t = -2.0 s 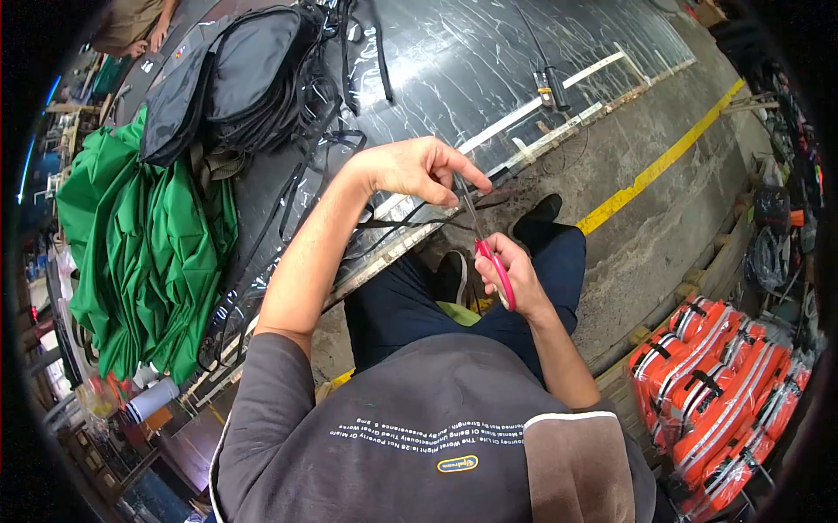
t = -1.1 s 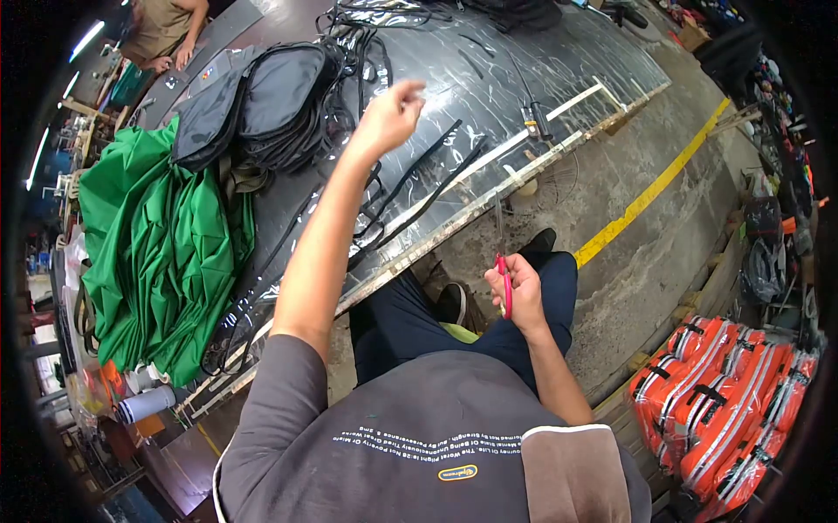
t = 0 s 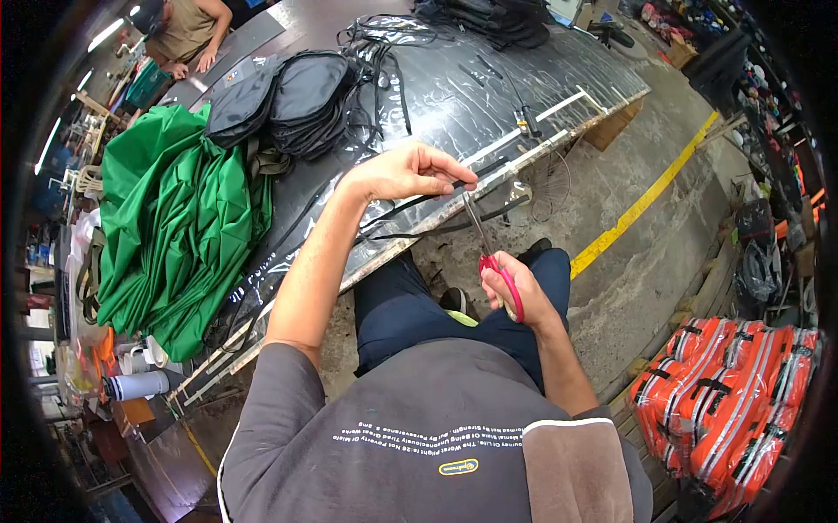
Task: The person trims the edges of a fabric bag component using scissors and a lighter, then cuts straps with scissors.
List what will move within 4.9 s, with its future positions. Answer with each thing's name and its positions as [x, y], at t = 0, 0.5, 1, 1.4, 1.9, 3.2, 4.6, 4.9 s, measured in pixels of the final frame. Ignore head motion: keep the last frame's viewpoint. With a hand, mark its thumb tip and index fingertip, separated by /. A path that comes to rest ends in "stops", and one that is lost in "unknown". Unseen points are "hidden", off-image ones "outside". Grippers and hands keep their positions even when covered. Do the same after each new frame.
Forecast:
pink-handled scissors: [490, 260] [486, 266] [484, 268] [482, 269] [493, 264] [494, 273] [499, 273] [501, 279]
long clear plastic strip with black edging: [439, 212] [440, 232] [440, 242] [438, 241] [432, 200] [434, 224] [447, 181] [417, 154]
left hand: [449, 195]/[473, 179] [452, 217]/[481, 200] [457, 231]/[490, 216] [453, 227]/[487, 209] [439, 169]/[446, 157] [440, 199]/[484, 194] [464, 155]/[501, 140] [434, 93]/[423, 54]
right hand: [481, 269]/[483, 276] [478, 277]/[482, 282] [475, 277]/[474, 281] [473, 281]/[483, 290] [480, 276]/[489, 277] [483, 286]/[491, 289] [486, 287]/[497, 290] [488, 293]/[499, 294]

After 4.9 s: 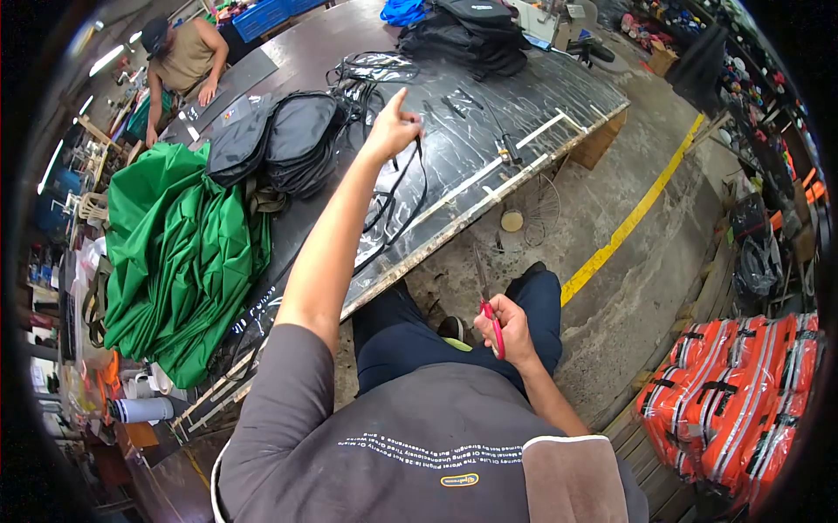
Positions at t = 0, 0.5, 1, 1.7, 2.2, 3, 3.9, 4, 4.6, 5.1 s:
pink-handled scissors: [486, 303] [485, 236] [500, 216] [493, 294] [481, 300] [491, 302] [521, 239] [522, 237] [472, 290] [473, 297]
long clear plastic strip with black edging: [403, 190] [448, 224] [432, 227] [434, 245] [434, 259] [433, 264] [435, 237] [436, 237] [412, 243] [419, 255]
left hand: [416, 130]/[404, 93] [465, 196]/[457, 164] [429, 197]/[425, 178] [444, 232]/[464, 220] [450, 249]/[475, 230] [446, 259]/[473, 241] [458, 264]/[467, 253] [451, 251]/[461, 240] [419, 226]/[450, 216] [424, 238]/[458, 227]
right hand: [474, 317]/[485, 318] [457, 236]/[478, 228] [464, 226]/[476, 214] [479, 311]/[485, 303] [473, 314]/[475, 316] [472, 317]/[484, 313] [486, 241]/[498, 235] [488, 238]/[499, 237] [464, 305]/[470, 306] [464, 310]/[471, 313]

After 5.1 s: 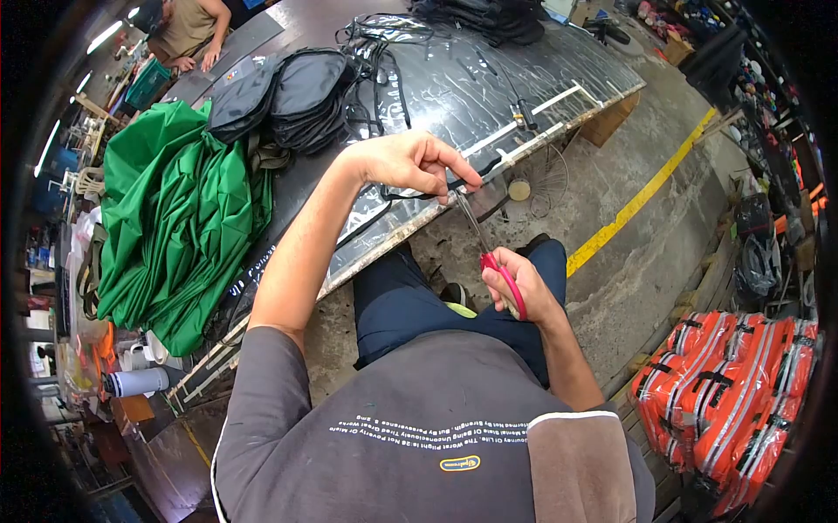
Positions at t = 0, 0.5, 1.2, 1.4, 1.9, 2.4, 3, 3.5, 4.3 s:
pink-handled scissors: [488, 258] [484, 255] [523, 211] [539, 170] [539, 118] [502, 222] [483, 229] [482, 240] [482, 254]
long clear plastic strip with black edging: [435, 209] [434, 220] [442, 217] [437, 208] [415, 203] [421, 204] [422, 183] [422, 189] [434, 214]
short clear plastic piece with black edging: hidden hidden [487, 213] [486, 185] [502, 104] [497, 99] stops
left hand: [441, 191]/[477, 183] [450, 208]/[484, 198] [445, 214]/[480, 206] [436, 199]/[468, 187] [406, 151]/[413, 129] [415, 191]/[416, 187] [436, 170]/[440, 162] [438, 166]/[456, 156] [446, 205]/[472, 187]
right hand: [479, 270]/[485, 275] [473, 268]/[484, 271] [496, 224]/[506, 221] [500, 178]/[513, 171] [519, 121]/[529, 127] [485, 231]/[491, 232] [472, 244]/[477, 246] [473, 255]/[479, 259] [473, 268]/[478, 271]

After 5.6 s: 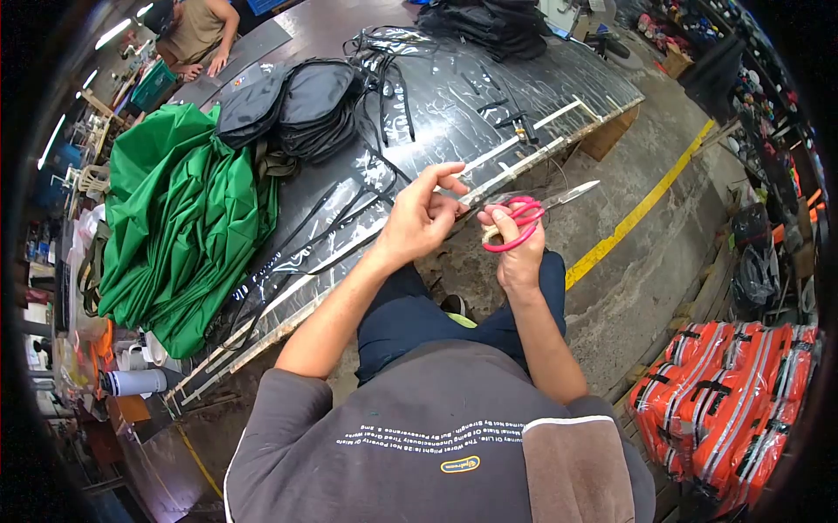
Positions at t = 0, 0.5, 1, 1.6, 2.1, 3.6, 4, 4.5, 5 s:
pink-handled scissors: [537, 208] [545, 233] [538, 247] [491, 264] [511, 263] [493, 275] [493, 278] [548, 215] [538, 89]
long clear plastic strip with black edging: [458, 212] [433, 211] [474, 230] [441, 199] [446, 195] [449, 230] [449, 230] [435, 225] [425, 207]
short clear plastic piece with black edging: hidden hidden hidden hidden hidden hidden hidden [485, 235] [514, 116]
left hand: [454, 210]/[462, 168] [455, 259]/[465, 239] [475, 210]/[475, 210] [457, 186]/[463, 185] [458, 184]/[480, 176] [471, 242]/[505, 224] [466, 241]/[502, 221] [459, 236]/[487, 213] [417, 201]/[418, 186]
right hand: [496, 211]/[508, 203] [515, 230]/[528, 229] [511, 254]/[521, 251] [474, 285]/[487, 279] [499, 285]/[507, 278] [486, 295]/[490, 291] [481, 297]/[493, 296] [511, 221]/[521, 216] [517, 100]/[535, 102]

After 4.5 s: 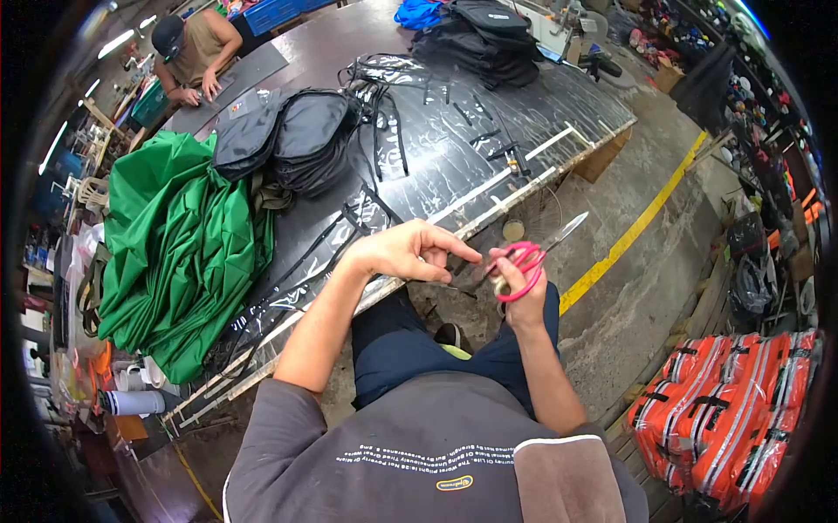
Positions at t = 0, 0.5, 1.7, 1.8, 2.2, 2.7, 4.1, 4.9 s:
pink-handled scissors: [538, 252] [529, 120] stops
long clear plastic strip with black edging: [426, 268] [417, 244] [414, 242] [417, 241] [418, 243] [409, 239] [427, 233] [410, 223]
short clear plastic piece with black edging: [492, 145] [492, 145] [492, 145] [492, 145] [492, 145] [457, 106] [488, 139] [488, 139]
short clear plastic piece with black edging: [477, 272] [506, 147] [504, 128] [504, 128] [490, 107] [453, 96] [492, 140] [492, 140]
left hand: [449, 278]/[476, 255] [409, 239]/[410, 224] [410, 239]/[410, 224] [410, 239]/[410, 224] [409, 241]/[410, 225] [409, 241]/[409, 224] [396, 211]/[396, 180] [464, 224]/[461, 210]
right hand: [501, 260]/[511, 254] [508, 132]/[527, 133] [532, 121]/[544, 120] [531, 117]/[538, 108] [485, 89]/[485, 92] [447, 101]/[451, 95] [476, 248]/[474, 246] [545, 132]/[547, 129]

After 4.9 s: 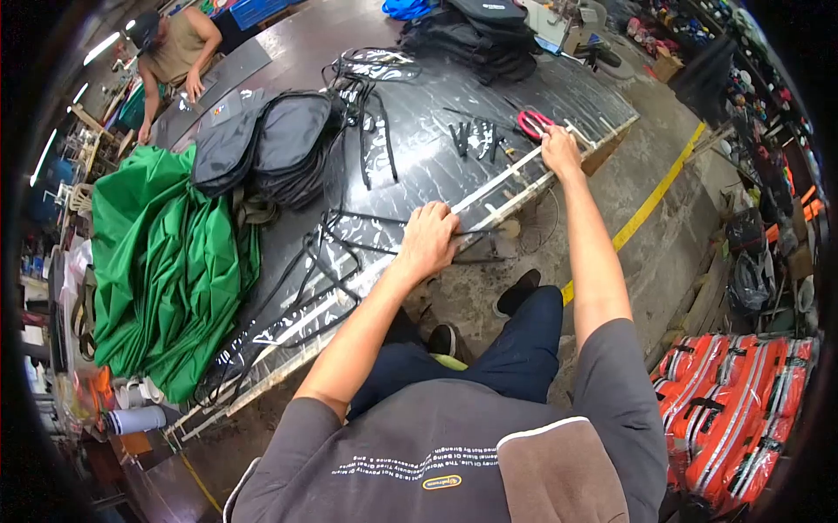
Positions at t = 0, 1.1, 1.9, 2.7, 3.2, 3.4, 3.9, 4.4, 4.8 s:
pink-handled scissors: [530, 120] [530, 120] [565, 127] [460, 328] [459, 325] [461, 325] [464, 326] stops
long clear plastic strip with black edging: [399, 238] [411, 245] [399, 245] [417, 267] [418, 282] [418, 283] [419, 287] stops
small yellow and black lighter: [507, 150] [513, 143] [542, 137] stops
left hand: [456, 238]/[453, 224] [398, 253]/[399, 227] [393, 243]/[396, 223] [420, 261]/[445, 239] [425, 272]/[456, 250] [425, 269]/[456, 252] [432, 278]/[461, 258] [437, 288]/[471, 270] [436, 283]/[471, 265]
right hand: [544, 132]/[546, 129] [516, 138]/[522, 131] [562, 132]/[577, 135] [449, 355]/[459, 344] [446, 339]/[455, 342] [447, 339]/[457, 343] [449, 343]/[459, 342] stops

